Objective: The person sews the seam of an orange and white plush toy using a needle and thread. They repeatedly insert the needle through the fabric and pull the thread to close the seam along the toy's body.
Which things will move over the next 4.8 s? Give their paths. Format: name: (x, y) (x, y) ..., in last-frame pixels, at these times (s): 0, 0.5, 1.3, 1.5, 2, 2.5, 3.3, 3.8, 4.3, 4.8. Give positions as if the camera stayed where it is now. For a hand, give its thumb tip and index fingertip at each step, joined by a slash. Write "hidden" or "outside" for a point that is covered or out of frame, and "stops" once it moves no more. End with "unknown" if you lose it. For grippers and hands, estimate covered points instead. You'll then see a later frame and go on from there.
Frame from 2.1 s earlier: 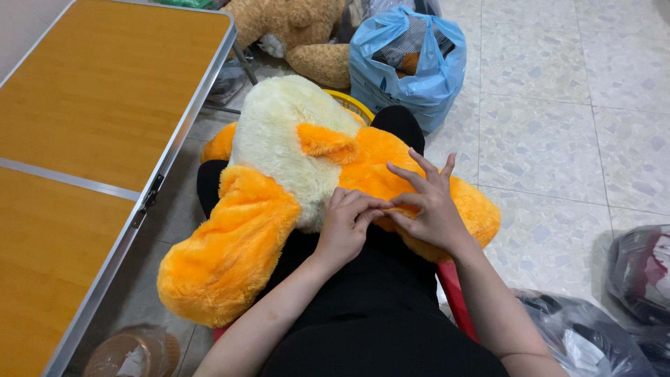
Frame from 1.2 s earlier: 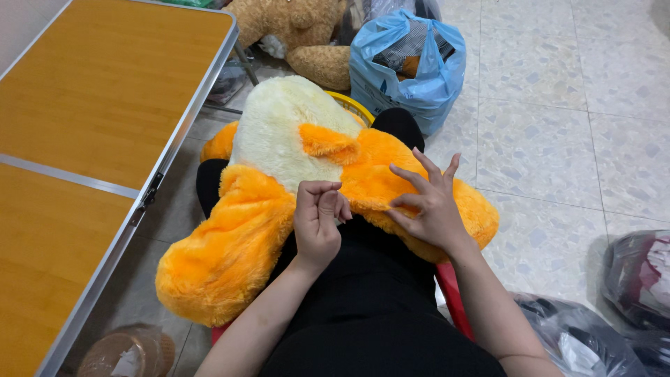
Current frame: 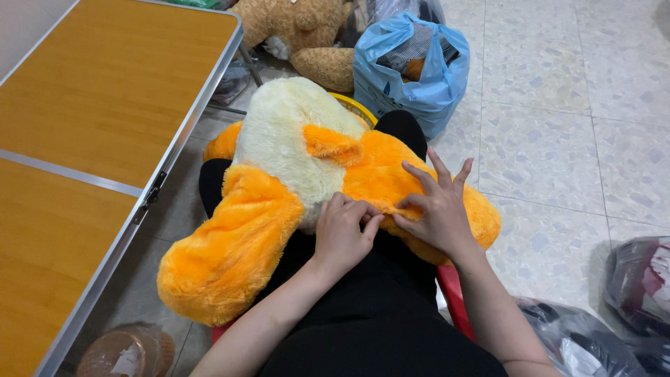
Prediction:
sewing needle with thread: (382, 214) (386, 216) (388, 216) (383, 217) (379, 205) (374, 193) (371, 203) (367, 204) (366, 205) (376, 210)
left hand: (380, 219)/(374, 220) (383, 220)/(375, 224) (385, 222)/(376, 217) (381, 223)/(374, 222) (377, 209)/(371, 202) (371, 199)/(369, 197) (358, 205)/(366, 200) (354, 204)/(363, 200) (350, 206)/(362, 202) (371, 213)/(375, 207)
right hand: (396, 217)/(404, 210) (393, 218)/(401, 211) (392, 214)/(398, 210) (393, 213)/(399, 208) (390, 222)/(390, 216) (386, 228)/(387, 222) (388, 220)/(394, 214) stops

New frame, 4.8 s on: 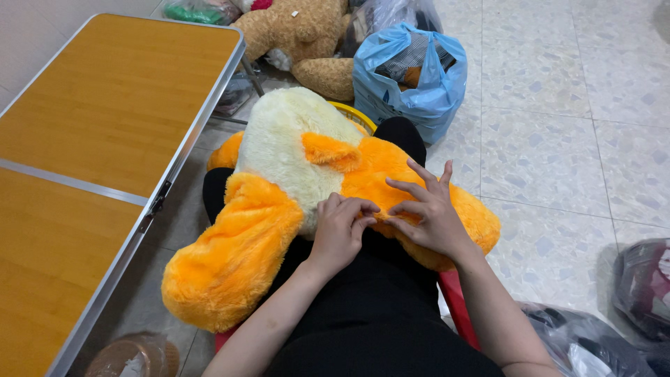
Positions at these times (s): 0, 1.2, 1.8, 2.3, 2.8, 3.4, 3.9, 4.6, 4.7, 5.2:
sewing needle with thread: (377, 216) (373, 201) (334, 192) (377, 211) (381, 218) (384, 222) (385, 219) (385, 220) (386, 221) (386, 213)
left hand: (372, 219)/(375, 212) (366, 201)/(371, 203) (327, 197)/(331, 194) (366, 207)/(371, 194) (379, 224)/(375, 219) (381, 227)/(374, 227) (384, 223)/(375, 223) (384, 223)/(376, 222) (384, 226)/(373, 220) (381, 217)/(381, 213)

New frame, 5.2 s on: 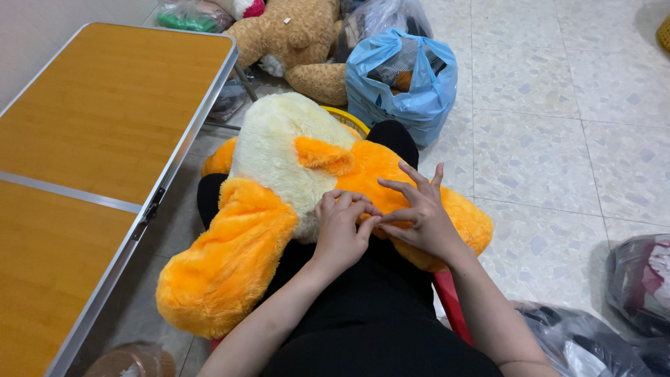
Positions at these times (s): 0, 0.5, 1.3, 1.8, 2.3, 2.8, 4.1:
sewing needle with thread: (380, 216) (367, 198) (369, 211) (368, 214) (375, 215) (379, 215) hidden
left hand: (376, 219)/(375, 216) (357, 201)/(359, 196) (353, 214)/(365, 208) (354, 216)/(364, 212) (369, 223)/(373, 212) (374, 219)/(377, 214) (345, 187)/(338, 160)

